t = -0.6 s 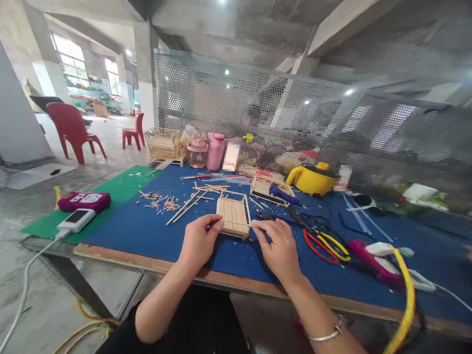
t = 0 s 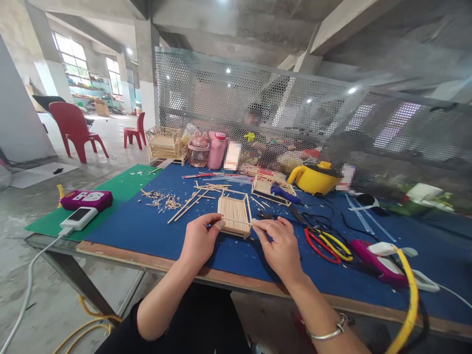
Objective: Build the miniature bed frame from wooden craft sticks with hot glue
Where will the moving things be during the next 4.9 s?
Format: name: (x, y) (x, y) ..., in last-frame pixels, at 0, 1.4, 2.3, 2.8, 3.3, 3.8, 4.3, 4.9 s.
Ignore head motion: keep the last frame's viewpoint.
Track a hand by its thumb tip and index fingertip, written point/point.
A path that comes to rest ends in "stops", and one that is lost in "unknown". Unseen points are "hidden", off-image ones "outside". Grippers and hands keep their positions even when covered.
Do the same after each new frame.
short wooden stick: (236, 223) (236, 222) (237, 223) (250, 225) (244, 199) (253, 175) (280, 192) (279, 183)
blue-handled cutting pliers: (266, 215) (266, 215) (266, 215) (266, 215) (266, 215) (290, 200) (289, 174) (294, 169)
left hand: (221, 221)/(224, 218) (221, 218)/(225, 216) (221, 218)/(224, 216) (249, 228)/(252, 221) (244, 201)/(245, 207) (257, 176)/(254, 187) (282, 191)/(285, 199) (284, 180)/(279, 195)
right hand: (255, 226)/(252, 224) (255, 225)/(253, 226) (255, 227)/(251, 225) (264, 228)/(257, 226) (285, 217)/(297, 193) (296, 204)/(294, 215) (281, 206)/(268, 176) (298, 198)/(284, 167)

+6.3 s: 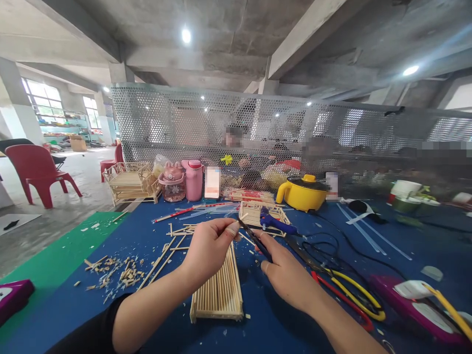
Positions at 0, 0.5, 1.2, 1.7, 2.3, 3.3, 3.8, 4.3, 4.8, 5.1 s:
short wooden stick: (236, 225) (237, 225) (237, 227) (228, 219) (224, 239) (212, 302) stops
blue-handled cutting pliers: (256, 241) (257, 243) (254, 241) (284, 225) (253, 261) (245, 259) stops
left hand: (239, 222)/(245, 231) (237, 225)/(241, 238) (238, 227)/(241, 238) (231, 223)/(230, 237) (213, 243)/(224, 224) (187, 307)/(190, 288) (190, 303)/(196, 298) stops
right hand: (265, 262)/(245, 229) (261, 262)/(245, 233) (260, 258)/(247, 231) (274, 247)/(259, 231) (252, 256)/(252, 232) (238, 299)/(236, 307) (237, 305)/(233, 305) (239, 302)/(237, 308) (241, 303)/(234, 300) (241, 303)/(233, 301)

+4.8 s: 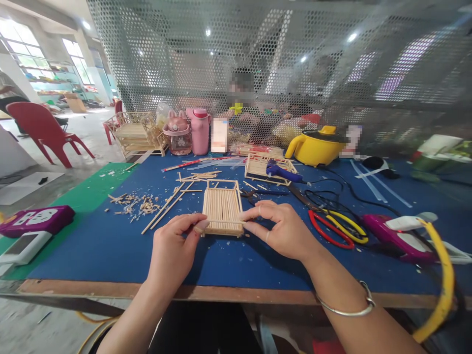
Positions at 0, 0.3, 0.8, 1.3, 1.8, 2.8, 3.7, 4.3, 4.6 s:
left hand: (203, 221)/(206, 219) (202, 222)/(205, 218) (202, 223)/(205, 219) (203, 223)/(205, 219) (202, 223)/(206, 217) (202, 224)/(206, 218) (203, 224)/(205, 219) (203, 224)/(206, 218) (203, 225)/(195, 202)
right hand: (245, 222)/(240, 221) (245, 222)/(238, 221) (258, 223)/(258, 223) (254, 227)/(253, 225) (247, 224)/(246, 227) (257, 220)/(257, 222) (243, 223)/(242, 223) (246, 222)/(244, 226) (248, 222)/(245, 226)

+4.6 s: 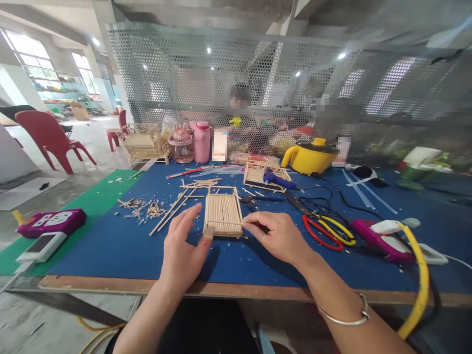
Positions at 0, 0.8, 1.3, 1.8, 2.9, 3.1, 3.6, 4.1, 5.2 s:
short wooden stick: (225, 223) (233, 238) (238, 186) (275, 202) (241, 188) (241, 187) (240, 190) (235, 182) (243, 202)
blue-handled cutting pliers: (251, 203) (257, 209) (274, 163) (292, 166) (254, 196) (254, 195) (257, 200) (268, 189) (256, 204)
left hand: (206, 226)/(200, 206) (233, 240)/(239, 239) (239, 171)/(237, 185) (278, 199)/(269, 220) (242, 186)/(242, 203) (243, 186)/(239, 204) (241, 190)/(242, 203) (237, 183)/(241, 192) (227, 204)/(244, 195)
right hand: (246, 224)/(244, 228) (260, 220)/(266, 217) (293, 160)/(294, 180) (278, 200)/(248, 169) (265, 209)/(248, 180) (265, 209)/(248, 182) (263, 209)/(248, 189) (262, 205)/(247, 191) (245, 207)/(241, 206)

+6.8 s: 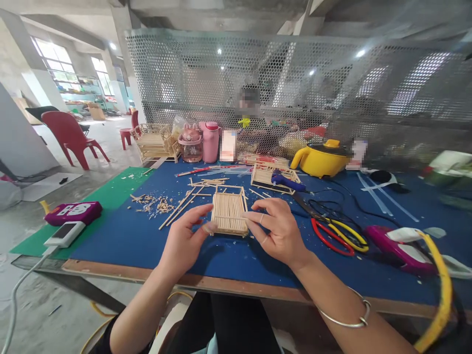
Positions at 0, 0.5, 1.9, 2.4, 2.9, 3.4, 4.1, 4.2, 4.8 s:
short wooden stick: (229, 218) (230, 221) (237, 221) (238, 217) (248, 204) (235, 216) (211, 254) (212, 253) (206, 239)
left hand: (214, 222)/(213, 207) (216, 221)/(217, 215) (221, 221)/(222, 218) (224, 219)/(226, 217) (204, 208)/(199, 213) (218, 222)/(212, 205) (224, 238)/(233, 220) (223, 238)/(233, 220) (222, 238)/(224, 212)
right hand: (251, 220)/(242, 218) (247, 223)/(241, 221) (251, 229)/(255, 228) (255, 217)/(250, 215) (261, 210)/(255, 208) (252, 215)/(248, 216) (241, 209)/(236, 219) (251, 200)/(247, 215) (225, 241)/(218, 238)

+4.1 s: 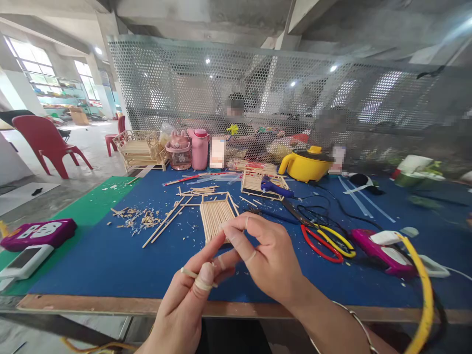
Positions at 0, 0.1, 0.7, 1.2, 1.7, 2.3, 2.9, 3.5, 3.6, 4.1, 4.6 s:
short wooden stick: (198, 278) (199, 278) (191, 262) (167, 258) (188, 256) (192, 255) stops
blue hot glue gun: (277, 189) (277, 189) (277, 189) (277, 189) (273, 187) (286, 173) (260, 224) (259, 225) (260, 225) (297, 224) (295, 230)
left hand: (211, 259)/(222, 236) (210, 260)/(222, 236) (209, 260)/(213, 227) (193, 241)/(197, 244) (204, 248)/(207, 239) (204, 248)/(208, 239) (203, 250)/(209, 241) stops
right hand: (229, 224)/(225, 235) (240, 214)/(236, 230) (212, 264)/(205, 261) (271, 191)/(269, 204) (280, 196)/(273, 182) (278, 183)/(280, 191) (258, 237)/(265, 250) (256, 238)/(254, 243) (256, 240)/(258, 251) (289, 238)/(298, 258) (288, 242)/(289, 251)

